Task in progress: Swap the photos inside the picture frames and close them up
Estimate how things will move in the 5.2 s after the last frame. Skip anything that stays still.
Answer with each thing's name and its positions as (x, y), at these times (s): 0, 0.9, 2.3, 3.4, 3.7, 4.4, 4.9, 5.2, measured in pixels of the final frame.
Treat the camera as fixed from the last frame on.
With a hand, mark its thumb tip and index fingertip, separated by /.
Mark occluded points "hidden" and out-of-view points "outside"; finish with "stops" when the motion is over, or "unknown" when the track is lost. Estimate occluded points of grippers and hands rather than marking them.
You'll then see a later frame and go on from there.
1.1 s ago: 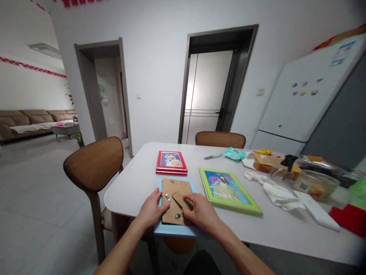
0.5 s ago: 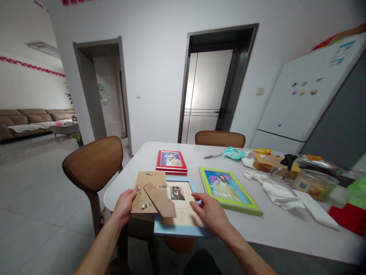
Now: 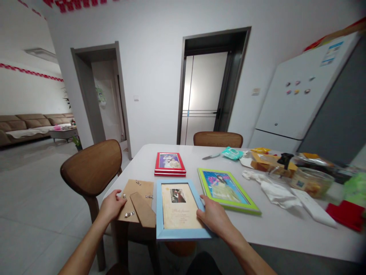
light blue picture frame: (180, 207) (184, 200) (182, 207) stops
pink portrait photo with cream back: (179, 205) (182, 196) (158, 200) (186, 202) (184, 201) (183, 203) stops
left hand: (125, 198)/(123, 192) (197, 212)/(185, 186) (157, 222)/(165, 208) (177, 230)/(173, 210) (178, 234)/(175, 213) (184, 247)/(182, 224) (177, 248)/(177, 230) (132, 228)/(134, 207)
right hand: (202, 209)/(200, 196) (202, 197)/(201, 182) (192, 208)/(188, 201) (197, 195)/(189, 192) (194, 193)/(188, 190) (192, 197)/(194, 198) (190, 199)/(193, 201) (163, 211)/(163, 204)

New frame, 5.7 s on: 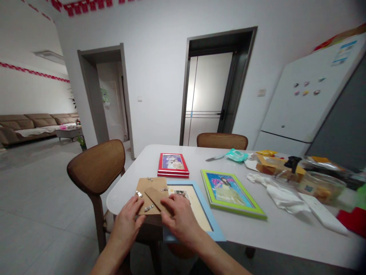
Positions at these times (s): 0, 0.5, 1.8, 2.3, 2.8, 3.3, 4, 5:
light blue picture frame: (186, 208) (186, 208) (183, 207) (184, 207) (183, 208) (182, 208) (180, 211) (178, 212)
brown backing board with stand: (150, 196) (186, 207) (181, 207) stops
left hand: (142, 214)/(144, 201) (182, 229)/(184, 220) (173, 244)/(173, 233) (173, 242)/(173, 232) (173, 244)/(173, 233) (172, 244)/(173, 234) (171, 247)/(172, 236) (171, 250)/(173, 234)
right hand: (164, 213)/(161, 204) (206, 225)/(200, 215) (198, 208)/(193, 204) (197, 202)/(193, 202) (196, 206)/(191, 204) (172, 209)/(167, 211) (176, 194)/(173, 193) (176, 186)/(177, 188)

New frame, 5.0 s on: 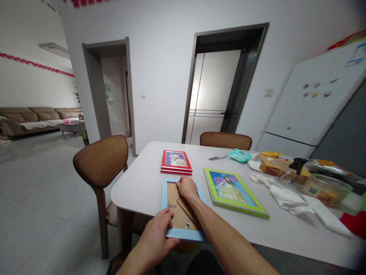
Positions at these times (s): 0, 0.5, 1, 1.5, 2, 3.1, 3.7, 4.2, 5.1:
light blue picture frame: (183, 206) (185, 208) (202, 191) (234, 177) (232, 185) (233, 188) stops
brown backing board with stand: (182, 205) (184, 206) (205, 179) hidden hidden hidden hidden hidden hidden
pink portrait photo with cream back: hidden hidden hidden (233, 174) (231, 184) (232, 187) stops
red picture frame: (176, 160) (176, 160) (176, 160) (176, 160) (176, 160) (180, 163) (187, 201) (180, 207) (180, 208)
brown backing board with stand: hidden hidden hidden hidden hidden hidden (187, 198) (180, 204) (179, 205)
left hand: (175, 242)/(177, 227) (181, 247)/(183, 232) (201, 216)/(196, 212) (223, 189)/(213, 173) (218, 197)/(216, 187) (171, 176)/(170, 171) (175, 188)/(172, 177) (162, 202)/(159, 187) (162, 206)/(158, 189)
right hand: (179, 182)/(180, 184) (184, 181)/(182, 184) (196, 204)/(186, 204) (250, 180)/(244, 179) (250, 188)/(248, 188) (194, 164)/(191, 165) (178, 228)/(170, 204) (161, 237)/(157, 221) (193, 197)/(188, 197)

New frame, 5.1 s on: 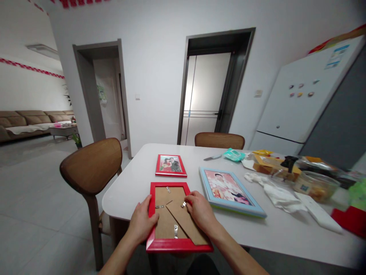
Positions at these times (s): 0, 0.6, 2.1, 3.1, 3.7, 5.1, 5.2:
red picture frame: (176, 213) (174, 214) (174, 213) (179, 212) (181, 212) (183, 205) (181, 207)
brown backing board with stand: (174, 211) (174, 211) (173, 211) (144, 197) (134, 202) (130, 201) (130, 201)
purple wedding photo with cream back: hidden hidden hidden (179, 210) (179, 210) (164, 194) (153, 196)
left hand: (156, 213)/(152, 195) (156, 211)/(155, 195) (156, 213)/(153, 195) (135, 192)/(135, 195) (128, 195)/(126, 190) (162, 206)/(162, 188) (146, 204)/(142, 187)
right hand: (188, 201)/(184, 201) (159, 205)/(158, 207) (175, 229)/(171, 224) (187, 202)/(185, 194) (202, 210)/(199, 194) (195, 202)/(197, 187) (198, 205)/(197, 191)

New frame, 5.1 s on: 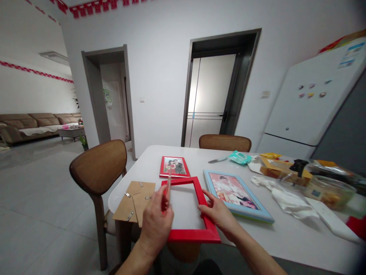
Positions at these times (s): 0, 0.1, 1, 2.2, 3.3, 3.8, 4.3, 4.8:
purple wedding photo with cream back: (168, 196) (157, 197) (159, 206) (175, 197) (183, 206) stops
left hand: (167, 207)/(166, 189) (151, 205)/(147, 188) (150, 229)/(152, 209) (167, 204)/(166, 195) (173, 231)/(171, 209) (184, 243)/(178, 215) (184, 254)/(185, 222) (156, 232)/(158, 209)
right hand: (199, 204)/(201, 189) (202, 207)/(201, 194) (194, 214)/(191, 204) (189, 199)/(184, 195) (194, 196)/(190, 197) (193, 200)/(196, 201) (195, 206)/(196, 207) (186, 208)/(183, 203)

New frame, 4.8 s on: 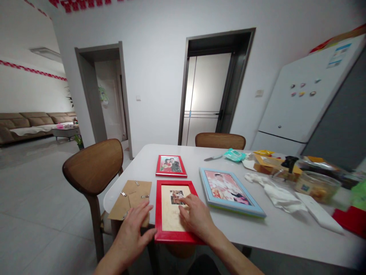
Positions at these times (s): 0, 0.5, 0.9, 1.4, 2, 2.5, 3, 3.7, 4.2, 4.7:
brown backing board with stand: (132, 199) (133, 198) (167, 204) (179, 207) stops
left hand: (152, 231)/(154, 208) (123, 215)/(124, 203) (165, 226)/(163, 207) (181, 236)/(177, 215) (177, 246)/(172, 220) (175, 246)/(170, 216) (174, 248)/(169, 216) (173, 252)/(171, 229) (173, 255)/(168, 233) (170, 254)/(166, 237)
right hand: (181, 206)/(179, 201) (133, 218)/(136, 210) (184, 223)/(177, 211) (196, 229)/(190, 217) (192, 203)/(191, 206) (195, 206)/(191, 208) (195, 208)/(191, 208) (165, 204)/(163, 209) (173, 190)/(174, 193) (174, 186)/(176, 188)

